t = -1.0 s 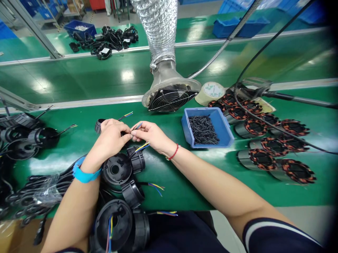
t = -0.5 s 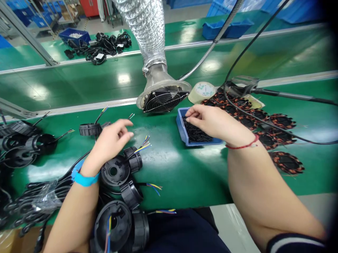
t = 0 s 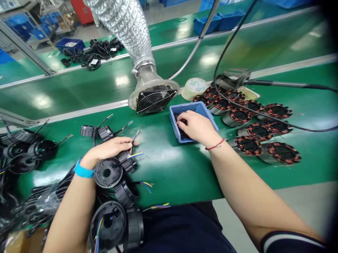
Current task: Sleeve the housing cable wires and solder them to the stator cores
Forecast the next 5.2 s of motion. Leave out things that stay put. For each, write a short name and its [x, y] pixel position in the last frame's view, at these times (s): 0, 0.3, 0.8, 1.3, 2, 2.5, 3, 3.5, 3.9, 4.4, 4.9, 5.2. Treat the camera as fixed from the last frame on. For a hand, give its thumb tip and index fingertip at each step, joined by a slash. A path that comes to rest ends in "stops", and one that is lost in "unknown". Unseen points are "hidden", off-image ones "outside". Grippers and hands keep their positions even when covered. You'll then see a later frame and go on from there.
black round housing with cable: [127, 161] [126, 150] [126, 150] [120, 150] [117, 149] [117, 147] [116, 145] [117, 145] [117, 146] [117, 146] [117, 146] [118, 143]
small black sleeves: hidden hidden [182, 113] [135, 119] [127, 121] [122, 125] [127, 119] [124, 125] [125, 119] [122, 123] [123, 124] [119, 121]
left hand: [134, 145]/[137, 149] [131, 134]/[132, 134] [133, 134]/[133, 135] [128, 130]/[128, 133] [123, 128]/[124, 135] [123, 127]/[123, 130] [120, 128]/[120, 131] [123, 129]/[122, 132] [121, 129]/[120, 132] [121, 130]/[120, 133] [123, 128]/[122, 129] [116, 131]/[118, 123]
right hand: [179, 121]/[177, 122] [181, 122]/[177, 122] [183, 114]/[180, 114] [137, 121]/[136, 121] [128, 121]/[127, 121] [125, 127]/[123, 127] [130, 120]/[127, 119] [126, 126]/[124, 126] [127, 119]/[126, 118] [125, 122]/[123, 125] [128, 115]/[128, 115] [129, 123]/[127, 118]

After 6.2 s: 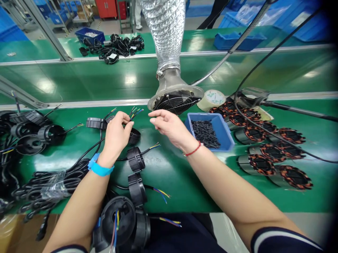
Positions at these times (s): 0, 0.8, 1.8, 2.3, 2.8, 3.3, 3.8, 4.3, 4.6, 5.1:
black round housing with cable: [132, 136] hidden [128, 130] stops
black round housing with cable: [136, 160] [136, 160] [148, 151] [145, 158] [144, 158] [145, 158] [144, 158] [144, 159] [142, 161] [140, 160]
small black sleeves: hidden hidden [197, 120] [159, 128] [160, 131] [163, 131] [160, 135] [158, 136] [156, 139] [156, 139]
left hand: [131, 123]/[129, 123] [143, 131]/[146, 129] [152, 145]/[154, 146] [152, 139]/[150, 140] [152, 138]/[150, 141] [153, 138]/[150, 140] [153, 141]/[151, 143] [154, 140]/[151, 144] [152, 142]/[148, 147] [152, 142]/[149, 146]
right hand: [146, 121]/[146, 117] [189, 118]/[186, 118] [198, 121]/[196, 124] [159, 124]/[160, 127] [161, 127]/[162, 130] [163, 127]/[163, 130] [160, 130]/[162, 133] [161, 130]/[158, 130] [159, 133]/[159, 133] [158, 135]/[157, 136]

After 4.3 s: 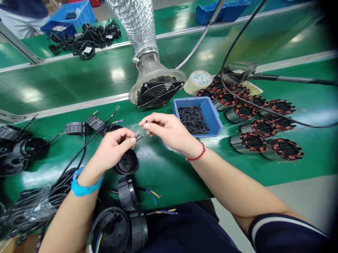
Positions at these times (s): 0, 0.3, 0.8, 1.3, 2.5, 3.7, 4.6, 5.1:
black round housing with cable: [126, 162] [124, 164] [124, 163] [123, 164] [125, 162] [104, 130] stops
black round housing with cable: [128, 193] [128, 193] [128, 193] [128, 193] [128, 193] [127, 157] stops
small black sleeves: [140, 134] [138, 137] [139, 137] [135, 138] [137, 141] hidden hidden hidden
small black sleeves: hidden hidden hidden hidden hidden hidden [180, 106] [147, 134]
left hand: [137, 139]/[136, 142] [136, 140]/[133, 146] [137, 140]/[134, 145] [135, 139]/[134, 144] [132, 147]/[131, 149] [139, 144]/[139, 152] [138, 141]/[139, 143] [138, 142]/[140, 147]
right hand: [143, 126]/[139, 127] [139, 130]/[141, 130] [140, 132]/[140, 134] [135, 135]/[137, 140] [142, 139]/[142, 139] [179, 112]/[176, 113] [181, 107]/[182, 107] [150, 135]/[148, 137]

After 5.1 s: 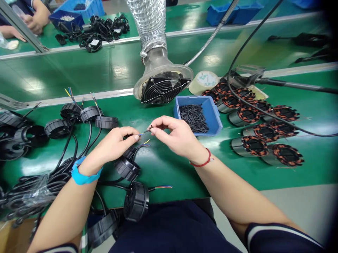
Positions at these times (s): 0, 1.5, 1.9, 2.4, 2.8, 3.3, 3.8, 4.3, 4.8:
small black sleeves: [149, 129] [148, 128] [141, 131] [145, 131] [143, 133] [142, 132] stops
left hand: [140, 136]/[141, 141] [138, 134]/[137, 140] [139, 133]/[140, 138] [135, 136]/[135, 145] [135, 136]/[135, 145] [139, 135]/[137, 143] [136, 136]/[136, 145] stops
right hand: [152, 129]/[150, 131] [147, 131]/[148, 130] [143, 134]/[144, 133] [149, 130]/[145, 133] [148, 131]/[144, 133] [147, 131]/[145, 136] [151, 128]/[144, 129] [145, 133]/[144, 133] [147, 132]/[145, 132]

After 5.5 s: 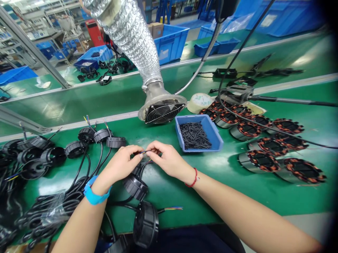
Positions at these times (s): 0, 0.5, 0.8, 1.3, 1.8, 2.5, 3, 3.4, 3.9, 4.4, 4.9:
black round housing with cable: [136, 169] [134, 172] [126, 159] [122, 155] [119, 152] stops
black round housing with cable: [136, 187] [136, 187] [136, 187] [136, 187] [138, 192] [139, 174] [139, 179] [136, 175] stops
small black sleeves: [144, 153] [145, 161] [138, 146] hidden hidden hidden hidden hidden hidden hidden hidden
small black sleeves: hidden hidden hidden hidden hidden hidden [165, 135] [146, 153] [151, 149] [148, 147] [146, 150]
left hand: [143, 154]/[146, 154] [143, 159]/[145, 165] [133, 148]/[136, 152] [143, 153]/[143, 155] [148, 173]/[151, 172] [150, 161]/[154, 162] [151, 154]/[148, 159] [142, 147]/[142, 154] [142, 146]/[141, 153] [146, 147]/[143, 153] [144, 149]/[143, 155]
right hand: [148, 153]/[148, 155] [147, 160]/[148, 164] [152, 147]/[149, 143] [185, 135]/[182, 129] [183, 131]/[180, 131] [185, 127]/[181, 129] [167, 133]/[165, 133] [147, 152]/[148, 152] [151, 147]/[152, 147] [150, 146]/[151, 145] [145, 149]/[148, 152]

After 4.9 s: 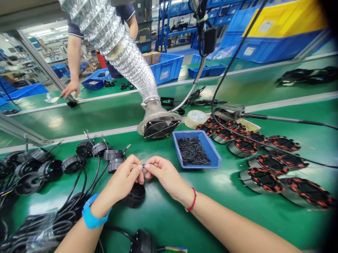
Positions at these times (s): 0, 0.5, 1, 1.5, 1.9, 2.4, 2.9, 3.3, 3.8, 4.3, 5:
small black sleeves: [144, 165] [146, 163] [145, 165] [144, 166] [145, 170] [145, 170] [145, 170] [142, 168] [140, 169] stops
left hand: [142, 164]/[140, 170] [143, 162]/[138, 169] [142, 162]/[138, 169] [143, 163]/[140, 170] [148, 172]/[141, 180] [145, 171]/[141, 179] [146, 170]/[142, 177] [142, 166]/[140, 173] [136, 172]/[138, 180] [140, 180]/[144, 182] [138, 176]/[139, 183]
right hand: [142, 164]/[145, 167] [148, 158]/[150, 161] [146, 162]/[147, 164] [144, 165]/[142, 168] [147, 167]/[142, 169] [147, 166]/[144, 166] [145, 165]/[139, 168] [142, 169]/[135, 166] [140, 170]/[139, 162] [142, 168]/[143, 166] [143, 171]/[147, 171]

